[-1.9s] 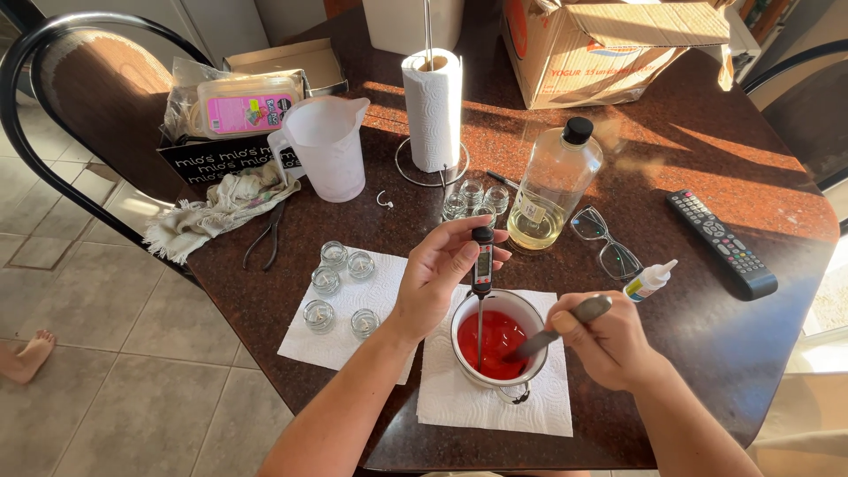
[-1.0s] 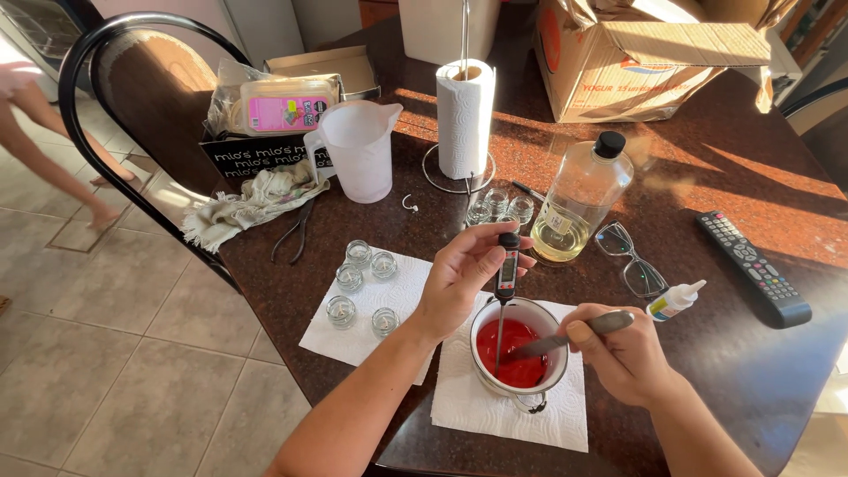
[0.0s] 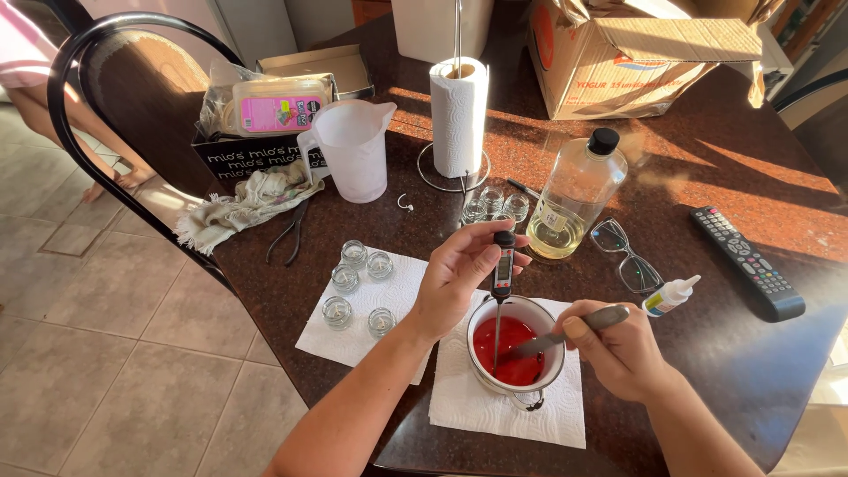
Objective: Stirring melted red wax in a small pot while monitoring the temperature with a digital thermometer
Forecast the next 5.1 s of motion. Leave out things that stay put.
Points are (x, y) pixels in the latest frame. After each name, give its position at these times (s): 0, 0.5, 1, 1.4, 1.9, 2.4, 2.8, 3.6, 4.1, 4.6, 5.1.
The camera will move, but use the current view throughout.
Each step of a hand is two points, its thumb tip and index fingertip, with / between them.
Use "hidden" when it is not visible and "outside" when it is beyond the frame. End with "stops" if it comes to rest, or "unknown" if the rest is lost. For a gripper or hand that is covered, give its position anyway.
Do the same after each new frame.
metal table knife: (559, 335) (570, 327) (557, 342) (569, 333) (560, 332) (562, 318) (573, 332) (559, 328) (562, 319) (577, 329) (557, 333)
right hand: (570, 321)/(558, 337) (582, 310)/(576, 322) (572, 323)/(559, 337) (581, 311)/(571, 335) (573, 312)/(561, 335) (573, 304)/(558, 321) (579, 306)/(569, 332) (572, 309)/(562, 335) (573, 304)/(560, 323) (584, 302)/(573, 327) (569, 317)/(558, 337)

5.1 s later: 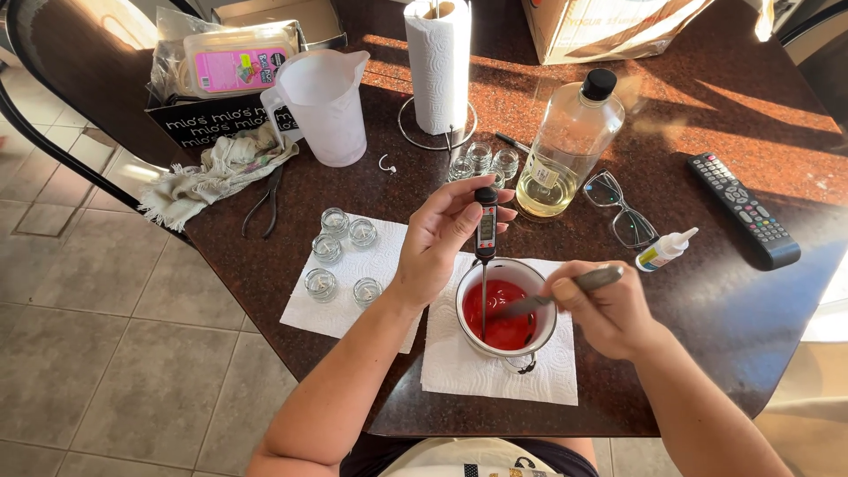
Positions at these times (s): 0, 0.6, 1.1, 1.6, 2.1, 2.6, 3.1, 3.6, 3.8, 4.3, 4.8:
metal table knife: (547, 297) (546, 295) (571, 292) (552, 283) (570, 294) (551, 296) (561, 284) (569, 294) (554, 294) (559, 282) (572, 298)
right hand: (559, 280)/(548, 301) (555, 282)/(543, 302) (581, 264)/(567, 290) (561, 269)/(548, 287) (578, 266)/(564, 289) (561, 282)/(550, 302) (567, 264)/(558, 286) (575, 266)/(561, 290) (561, 279)/(550, 300) (570, 263)/(555, 284) (585, 281)/(569, 300)

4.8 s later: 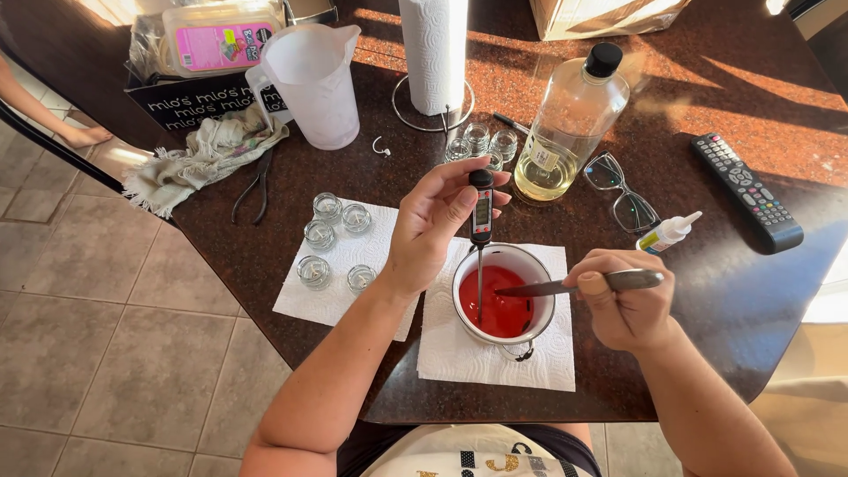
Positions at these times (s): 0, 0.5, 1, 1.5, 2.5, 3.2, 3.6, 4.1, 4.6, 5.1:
metal table knife: (571, 285) (555, 300) (549, 293) (543, 298) (543, 293) (554, 292) (556, 305) (562, 302) (548, 292) (550, 304)
right hand: (585, 268)/(568, 287) (563, 280)/(553, 300) (554, 283)/(545, 294) (549, 287)/(539, 300) (550, 279)/(541, 292) (556, 279)/(551, 295) (561, 284)/(560, 305) (561, 285)/(560, 304) (546, 286)/(539, 295) (546, 290)/(547, 307)

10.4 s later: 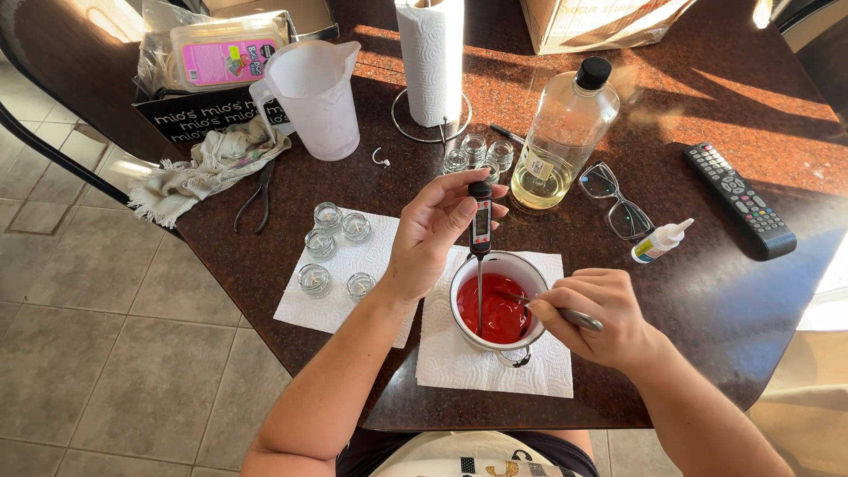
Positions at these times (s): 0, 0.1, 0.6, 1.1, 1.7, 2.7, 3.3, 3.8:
metal table knife: (543, 307) (554, 323) (555, 317) (545, 310) (558, 317) (543, 317) (550, 319) (554, 308)
right hand: (540, 298)/(542, 312) (546, 308)/(548, 326) (541, 305)/(547, 320) (539, 301)/(542, 314) (545, 303)/(550, 322) (532, 314)/(542, 317) (548, 307)/(551, 318) (550, 294)/(565, 313)

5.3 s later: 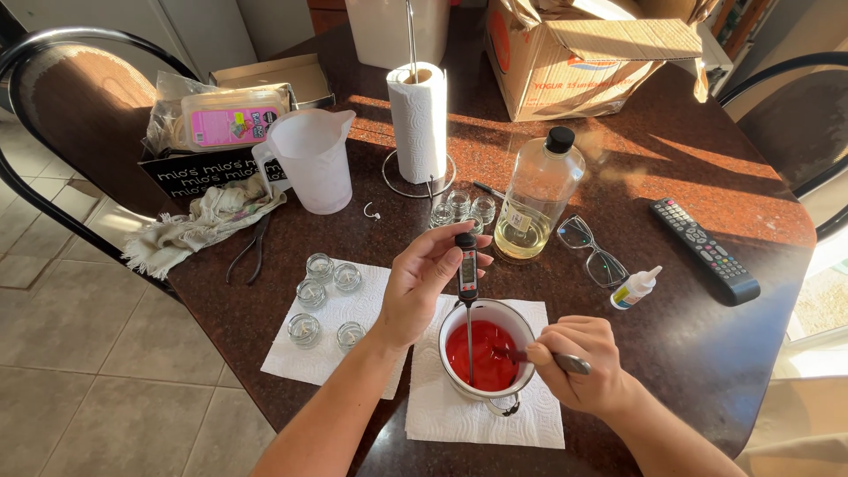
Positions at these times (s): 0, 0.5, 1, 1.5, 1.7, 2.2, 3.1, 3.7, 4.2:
black digital probe thermometer: (468, 278) (464, 278) (450, 267) (463, 279) (488, 296) (529, 277) (531, 311) (543, 324) (537, 326)
metal table knife: (539, 358) (542, 346) (538, 354) (536, 339) (517, 326) (528, 311) (535, 328) (536, 338) (533, 339)
left hand: (458, 253)/(472, 228) (457, 252)/(468, 225) (439, 241)/(451, 214) (455, 255)/(470, 225) (483, 265)/(502, 238) (455, 287)/(469, 268) (448, 313)/(452, 302) (418, 417)/(416, 404) (417, 406)/(416, 399)
right hand: (535, 348)/(544, 358) (538, 328)/(541, 350) (535, 334)/(539, 360) (533, 309)/(526, 334) (521, 305)/(506, 292) (532, 284)/(521, 288) (533, 314)/(521, 295) (548, 327)/(532, 306) (545, 334)/(532, 307)

